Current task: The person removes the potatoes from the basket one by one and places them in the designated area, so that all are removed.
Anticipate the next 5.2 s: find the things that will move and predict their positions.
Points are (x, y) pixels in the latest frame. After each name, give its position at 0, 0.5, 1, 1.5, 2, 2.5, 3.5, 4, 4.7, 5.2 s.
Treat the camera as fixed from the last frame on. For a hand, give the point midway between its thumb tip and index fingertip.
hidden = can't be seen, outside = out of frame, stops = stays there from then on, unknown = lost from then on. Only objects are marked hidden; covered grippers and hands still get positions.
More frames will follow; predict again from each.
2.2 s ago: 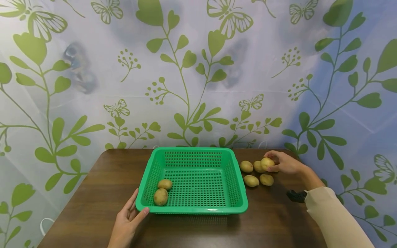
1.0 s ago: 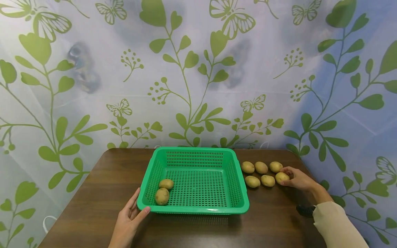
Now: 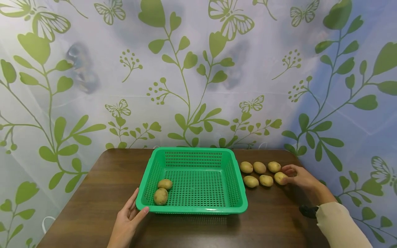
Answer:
right hand: (286, 176) (283, 170) (271, 163) (259, 162) (248, 161) (237, 160) (210, 158) (192, 164) (168, 172) (166, 186)

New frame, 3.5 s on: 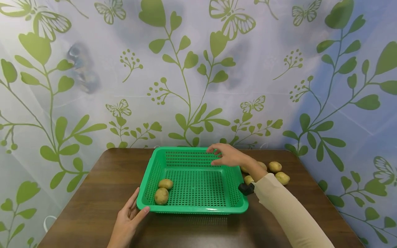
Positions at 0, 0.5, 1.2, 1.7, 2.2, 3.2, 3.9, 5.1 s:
oval potato: (166, 184) (166, 184) (166, 184) (166, 184) (169, 184) (171, 177) (188, 171) (209, 168)
right hand: (211, 158) (192, 164) (169, 172) (166, 186) (169, 186) (172, 181) (189, 174) (210, 171)

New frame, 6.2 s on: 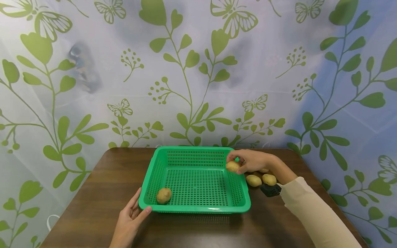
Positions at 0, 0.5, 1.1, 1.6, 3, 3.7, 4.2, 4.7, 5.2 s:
oval potato: (233, 167) (246, 169) (254, 180) (260, 192) (260, 198) stops
right hand: (234, 169) (248, 170) (257, 182) (262, 195) (262, 197) (256, 183) (240, 173) (223, 172) (210, 176)

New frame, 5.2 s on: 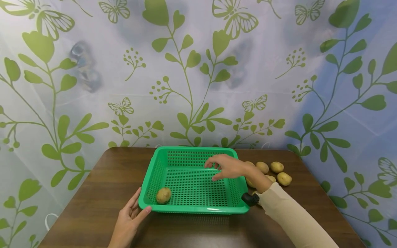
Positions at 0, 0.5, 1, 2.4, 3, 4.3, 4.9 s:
round brownish potato: (164, 195) (164, 195) (164, 195) (164, 195) (164, 196) (175, 183) (185, 179)
right hand: (210, 176) (201, 177) (189, 179) (164, 189) (166, 196) (177, 185) (187, 180)

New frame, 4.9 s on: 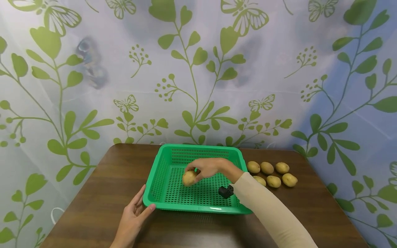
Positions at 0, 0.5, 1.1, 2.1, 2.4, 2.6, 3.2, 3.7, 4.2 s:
round brownish potato: (189, 178) (200, 175) (212, 172) (235, 168) (238, 168) (240, 168) (252, 170) (266, 177) (279, 193)
right hand: (191, 179) (202, 176) (213, 173) (237, 167) (240, 166) (243, 167) (255, 171) (269, 177) (283, 192)

